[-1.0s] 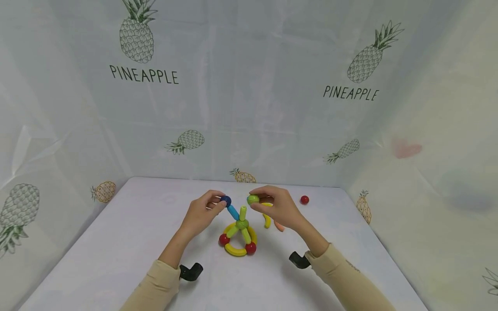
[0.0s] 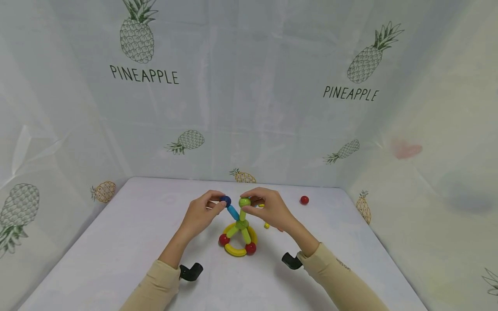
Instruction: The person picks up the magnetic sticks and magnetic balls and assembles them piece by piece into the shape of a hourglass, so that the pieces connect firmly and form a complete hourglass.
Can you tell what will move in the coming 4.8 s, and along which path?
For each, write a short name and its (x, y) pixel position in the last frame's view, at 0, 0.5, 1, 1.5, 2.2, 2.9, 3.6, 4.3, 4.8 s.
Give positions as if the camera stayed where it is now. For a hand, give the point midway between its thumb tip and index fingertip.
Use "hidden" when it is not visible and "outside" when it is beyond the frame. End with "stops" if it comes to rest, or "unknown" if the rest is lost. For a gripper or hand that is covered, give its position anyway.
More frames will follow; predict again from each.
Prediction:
pink curved magnetic stick: (280, 230) (280, 230) (280, 230) (280, 230) (280, 230) (278, 226) (276, 229) (274, 218) (259, 192)
right hand: (242, 206) (241, 207) (246, 205) (270, 210) (277, 222) (280, 229) (278, 231) (275, 224) (258, 198)

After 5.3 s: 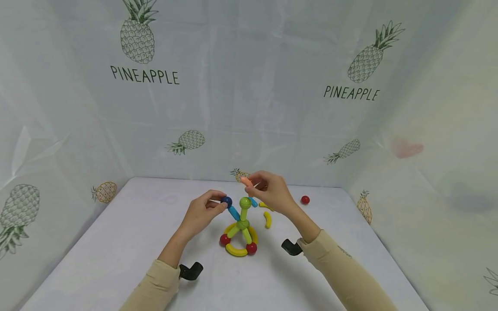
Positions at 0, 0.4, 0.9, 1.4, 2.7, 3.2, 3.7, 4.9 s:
green magnetic ball: (245, 203) (245, 203) (252, 202) (256, 201) (256, 202) (254, 198) (251, 197) (241, 194)
pink curved magnetic stick: (247, 182) (245, 182) (245, 182) (245, 186) (239, 195) (239, 194) (237, 194) (230, 195)
right hand: (247, 188) (244, 185) (245, 186) (243, 189) (241, 198) (249, 200) (245, 199) (249, 197)

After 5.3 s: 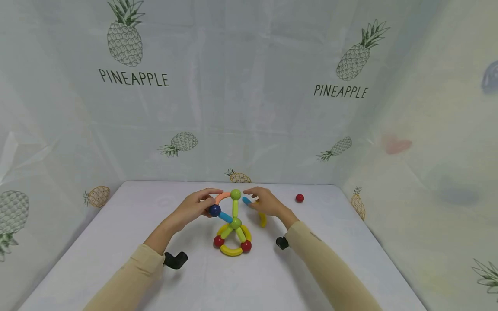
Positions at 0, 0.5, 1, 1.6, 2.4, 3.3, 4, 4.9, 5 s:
blue straight magnetic stick: (247, 201) (247, 201) (248, 207) (249, 202) (239, 207) (233, 211) stops
right hand: (246, 201) (244, 204) (245, 209) (248, 205) (238, 211) (232, 213) (233, 213) (287, 199) (292, 198)

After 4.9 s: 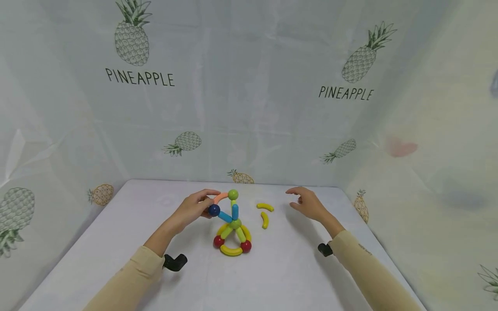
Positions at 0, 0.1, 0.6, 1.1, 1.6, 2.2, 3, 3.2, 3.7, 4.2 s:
red magnetic ball: (302, 200) (302, 200) (302, 200) (301, 204) (291, 203) (258, 198) (237, 201) stops
right hand: (290, 200) (295, 200) (303, 203) (302, 208) (291, 207) (258, 201) (236, 204) (236, 204) (241, 203) (260, 210)

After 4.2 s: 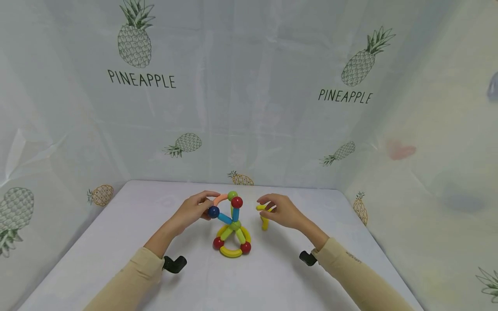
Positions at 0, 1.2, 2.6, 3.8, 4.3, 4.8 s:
yellow curved magnetic stick: (265, 223) (265, 222) (264, 223) (249, 190) stops
right hand: (259, 211) (264, 221) (263, 225) (248, 188) stops

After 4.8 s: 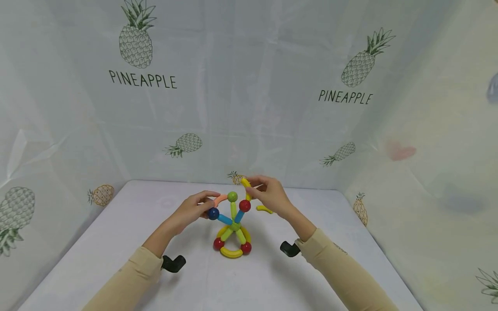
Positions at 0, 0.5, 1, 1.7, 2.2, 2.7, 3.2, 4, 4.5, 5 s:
green magnetic ball: (232, 197) (232, 197) (232, 197) (232, 197) (231, 198) (229, 200) (226, 202) (224, 205) stops
pink curved magnetic stick: (219, 199) (219, 198) (220, 199) (220, 199) (219, 202) (219, 205) (218, 210) (218, 213) stops
red magnetic ball: (245, 206) (250, 206) (255, 208) (256, 208) (256, 208) (255, 202) (251, 196) stops
yellow curved magnetic stick: (248, 187) (251, 189) (251, 192) (246, 196) (245, 196) (243, 195) (238, 194) (236, 195) stops
left hand: (216, 200) (216, 201) (217, 201) (218, 201) (221, 203) (222, 205) (224, 208) (227, 211) stops
right hand: (246, 187) (248, 188) (249, 192) (244, 196) (248, 199) (251, 201) (248, 197) (246, 198) (247, 198) (261, 200)

